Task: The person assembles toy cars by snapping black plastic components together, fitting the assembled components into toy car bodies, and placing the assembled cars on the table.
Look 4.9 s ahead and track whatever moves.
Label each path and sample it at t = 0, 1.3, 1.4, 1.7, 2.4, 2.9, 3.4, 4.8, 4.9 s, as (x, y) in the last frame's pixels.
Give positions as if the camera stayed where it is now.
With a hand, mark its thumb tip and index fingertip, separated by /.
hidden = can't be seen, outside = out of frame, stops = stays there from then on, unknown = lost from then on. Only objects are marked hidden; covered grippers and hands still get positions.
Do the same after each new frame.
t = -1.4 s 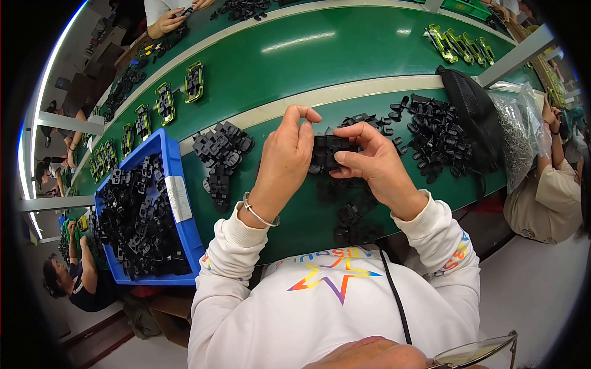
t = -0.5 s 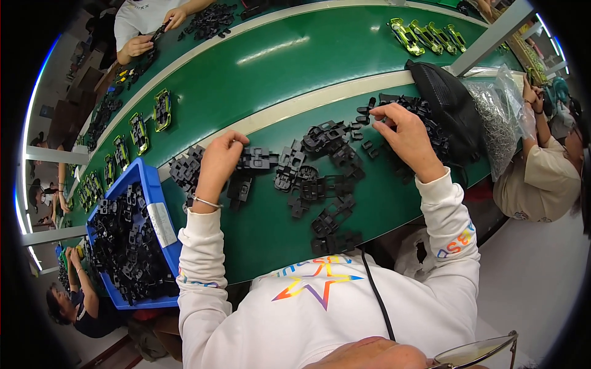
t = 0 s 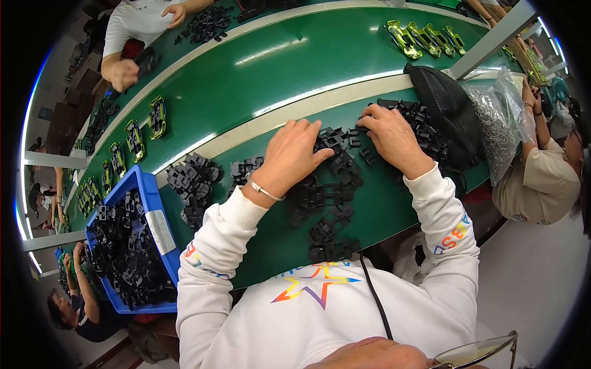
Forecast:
black plastic car chassis: (327, 141) (296, 163) (296, 163) (295, 162) (299, 162) (283, 144) (261, 148) (248, 147) (248, 147)
black plastic car chassis: hidden hidden hidden hidden hidden hidden (328, 153) (302, 150) (302, 151)
left hand: (326, 150)/(316, 125) (281, 142)/(291, 146) (279, 141)/(291, 147) (271, 141)/(290, 148) (277, 135)/(286, 147) (265, 118)/(274, 133) (250, 135)/(242, 134) (290, 160)/(299, 136) (290, 160)/(299, 137)
right hand: (371, 133)/(364, 124) (322, 171)/(307, 150) (320, 174)/(306, 151) (316, 166)/(302, 156) (309, 167)/(302, 149) (301, 153)/(293, 129) (349, 153)/(345, 138) (355, 129)/(349, 117) (351, 128)/(345, 116)

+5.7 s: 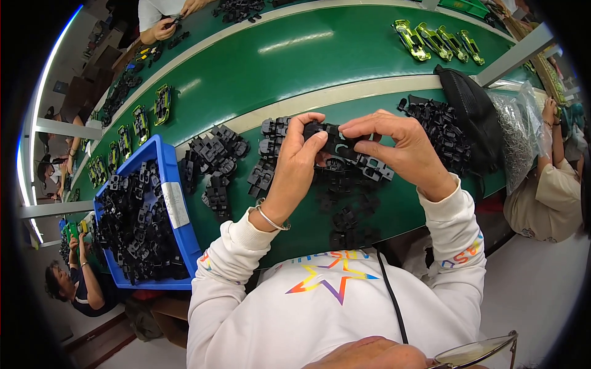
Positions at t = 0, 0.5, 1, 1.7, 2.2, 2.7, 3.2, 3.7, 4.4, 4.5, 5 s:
black plastic car chassis: (332, 140) (335, 132) (343, 127) (348, 124) (351, 108) stops
black plastic car chassis: (371, 167) (371, 167) (371, 167) (371, 167) (371, 167) (373, 159) (368, 142) (336, 116) (344, 130) (349, 127) (335, 115)
small black plastic clip: hidden hidden hidden hidden hidden hidden (394, 122) (379, 132) (374, 124) (370, 124) (347, 127)
left hand: (323, 133)/(324, 121) (323, 130)/(323, 114) (328, 124)/(329, 108) (332, 117)/(330, 108) (353, 137)/(363, 104) (372, 169)/(370, 150) (365, 154)/(365, 126) (333, 117)/(336, 114) (336, 141)/(342, 115) (338, 150)/(345, 116) (335, 136)/(335, 118)
right hand: (360, 147)/(349, 134) (356, 140)/(359, 125) (356, 142)/(354, 125) (354, 127)/(352, 127) (410, 150)/(407, 132) (395, 144)/(392, 139) (403, 123)/(389, 112) (389, 130)/(378, 119) (387, 124)/(376, 113) (383, 126)/(372, 114) (359, 136)/(351, 118)

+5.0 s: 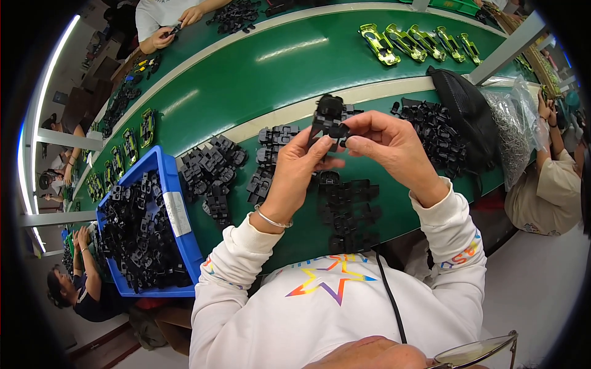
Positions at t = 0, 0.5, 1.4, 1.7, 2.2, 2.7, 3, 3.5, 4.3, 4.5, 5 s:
black plastic car chassis: (328, 122) (333, 138) (333, 131) (339, 134) (337, 137) (334, 139) (336, 142) (341, 142) (362, 147) stops
black plastic car chassis: (313, 160) (313, 160) (313, 160) (313, 160) (313, 160) (313, 160) (313, 160) (313, 160) (313, 160) (313, 160) (315, 183)
small black plastic clip: (340, 133) (335, 136) (360, 145) (348, 148) hidden hidden hidden hidden hidden hidden hidden
left hand: (329, 143)/(329, 125) (323, 146)/(326, 121) (328, 134)/(332, 124) (328, 135)/(327, 107) (325, 132)/(326, 121) (324, 140)/(322, 124) (330, 144)/(329, 126) (328, 141)/(329, 129) (333, 153)/(329, 132) (310, 179)/(309, 157) (296, 206)/(292, 191)
right hand: (352, 141)/(344, 124) (347, 139)/(343, 127) (372, 145)/(364, 139) (361, 149)/(356, 143) (365, 142)/(362, 127) (356, 140)/(354, 131) (356, 145)/(356, 137) (356, 144)/(351, 131) (377, 146)/(378, 133) (382, 142)/(382, 130) (413, 137)/(412, 132)

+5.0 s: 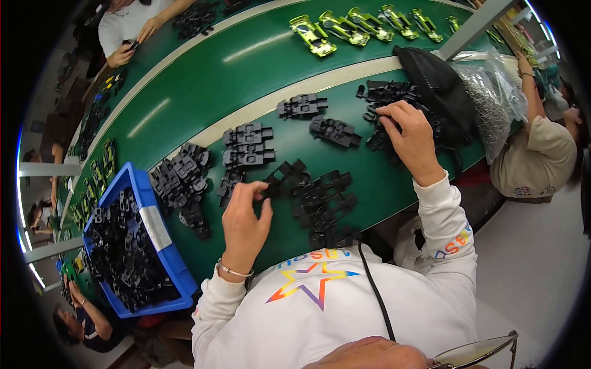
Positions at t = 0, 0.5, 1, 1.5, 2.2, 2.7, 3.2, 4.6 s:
black plastic car chassis: (284, 178) (296, 173) (272, 172) (266, 155) (273, 140) (273, 128) (274, 133) (333, 68)
metallic green toy car body: (312, 36) (312, 36) (312, 36) (312, 36) (312, 36) (312, 36) (312, 36) (290, 43)
small black plastic clip: hidden hidden (340, 111) (276, 144) (283, 134) hidden hidden hidden
left hand: (270, 203)/(263, 189) (291, 183)/(281, 165) (279, 179)/(271, 164) (236, 138)/(260, 134) (237, 125)/(262, 135) (235, 123)/(258, 130) (234, 120)/(257, 129) (287, 45)/(276, 51)
right hand: (384, 119)/(382, 114) (365, 101)/(369, 98) (347, 117)/(338, 102) (286, 145)/(279, 133) (288, 130)/(290, 127) (281, 131)/(284, 127) (280, 127)/(282, 111) (340, 88)/(344, 54)

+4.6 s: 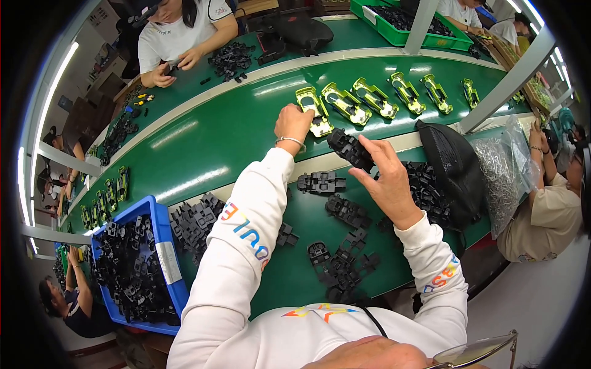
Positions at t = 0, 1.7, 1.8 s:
black plastic car chassis: (351, 150) (271, 215) (270, 215)
metallic green toy car body: (314, 112) (247, 227) (247, 227)
left hand: (311, 111)/(300, 113) (266, 217)/(278, 194) (271, 220)/(277, 195)
right hand: (355, 172)/(363, 138) (287, 252)/(294, 212) (287, 252)/(294, 212)

